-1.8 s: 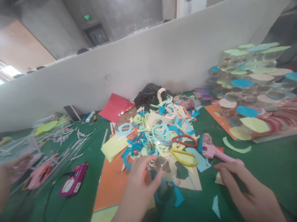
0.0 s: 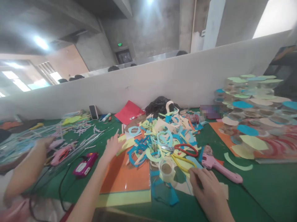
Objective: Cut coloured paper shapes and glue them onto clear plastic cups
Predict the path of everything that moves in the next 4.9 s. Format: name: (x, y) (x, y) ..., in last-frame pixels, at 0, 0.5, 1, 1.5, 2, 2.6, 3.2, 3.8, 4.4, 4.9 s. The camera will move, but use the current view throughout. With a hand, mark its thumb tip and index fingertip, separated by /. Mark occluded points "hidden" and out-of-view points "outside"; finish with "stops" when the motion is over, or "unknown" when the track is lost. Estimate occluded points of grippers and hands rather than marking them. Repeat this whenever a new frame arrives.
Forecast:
light yellow paper sheet: (123, 144) (124, 142) (119, 140) (135, 125) (160, 133) (158, 134) (160, 137) (164, 139) (164, 138) (163, 130)
left hand: (124, 140)/(120, 136) (120, 141)/(116, 137) (113, 139)/(112, 141) (130, 127)/(127, 125) (156, 131)/(154, 129) (155, 133)/(157, 131) (161, 139)/(162, 140) (161, 138)/(162, 141) (160, 139)/(159, 143) (155, 134)/(156, 139)
right hand: (191, 175)/(190, 175) (191, 171)/(189, 174) (192, 172)/(190, 174) (184, 135)/(179, 128) (170, 138)/(161, 137) (164, 140)/(164, 142) (166, 136)/(166, 135) (166, 135)/(166, 137) (167, 134)/(167, 136) (165, 133)/(168, 129)

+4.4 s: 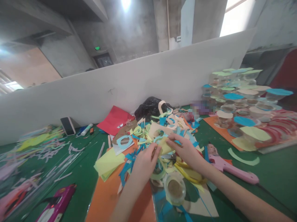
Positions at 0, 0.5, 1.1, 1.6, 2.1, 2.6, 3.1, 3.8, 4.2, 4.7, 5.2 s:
light yellow paper sheet: (165, 147) (162, 138) (165, 139) (162, 137) (167, 134) (168, 131) (167, 137) (158, 140) (159, 140) (165, 143) (166, 146)
left hand: (159, 148)/(159, 153) (153, 143)/(154, 150) (157, 144)/(159, 152) (155, 143)/(156, 151) (161, 145)/(161, 141) (162, 146)/(161, 142) (162, 145)/(160, 142) (159, 143)/(157, 138) (161, 145)/(159, 139) (162, 145)/(165, 143) (165, 149)/(166, 149)
right hand: (167, 140)/(167, 143) (166, 140)/(167, 134) (159, 151)/(158, 153) (174, 129)/(173, 136) (180, 124)/(180, 131) (165, 140)/(173, 152) (178, 125)/(172, 128) (171, 146)/(161, 147) (166, 146)/(162, 147) (165, 143)/(168, 139) (168, 138)/(169, 145)

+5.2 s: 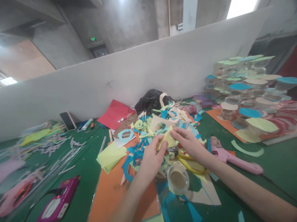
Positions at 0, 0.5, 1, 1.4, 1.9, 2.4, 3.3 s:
light yellow paper sheet: (168, 139) (169, 137) (169, 133) (167, 131) (166, 132) (149, 127) (139, 123)
red and yellow handled scissors: (185, 158) (185, 158) (185, 158) (185, 158) (185, 158) (189, 158) (187, 150)
left hand: (167, 141)/(168, 142) (166, 142)/(166, 151) (166, 139)/(165, 143) (165, 138)/(162, 142) (165, 139)/(165, 141) (152, 133)/(151, 140) (143, 131)/(143, 131)
right hand: (170, 131)/(171, 138) (172, 129)/(172, 136) (163, 143)/(164, 147) (169, 136)/(174, 142) (169, 138)/(174, 144) (187, 157)/(186, 150) (177, 154)/(179, 147)

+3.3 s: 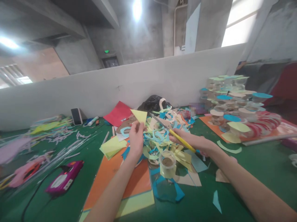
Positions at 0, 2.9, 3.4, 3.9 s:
light yellow paper sheet: (141, 116) (152, 121) (154, 122) (145, 124)
red and yellow handled scissors: (174, 134) (170, 137) (173, 132) (176, 128)
left hand: (143, 122)/(143, 124) (153, 126)/(153, 131) (156, 127)/(155, 133) (149, 126)/(147, 129)
right hand: (168, 140)/(171, 138) (161, 140)/(169, 145) unknown

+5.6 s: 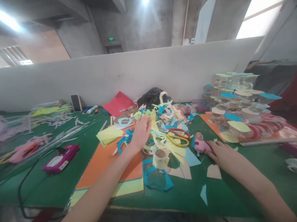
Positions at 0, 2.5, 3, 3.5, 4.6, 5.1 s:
pink hot glue gun: (204, 147) (209, 163) (202, 157) (184, 153) (182, 155) (189, 148)
right hand: (207, 150)/(206, 147) (197, 174)/(217, 194) (192, 172)/(212, 188) (177, 165)/(193, 177) (174, 166)/(170, 163) (183, 159)/(201, 175)

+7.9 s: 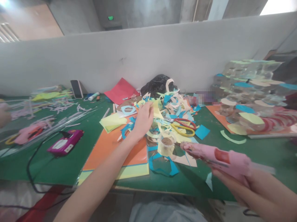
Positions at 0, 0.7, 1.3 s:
left hand: (152, 109)/(154, 105) (155, 102)/(154, 98) (165, 113)/(158, 103)

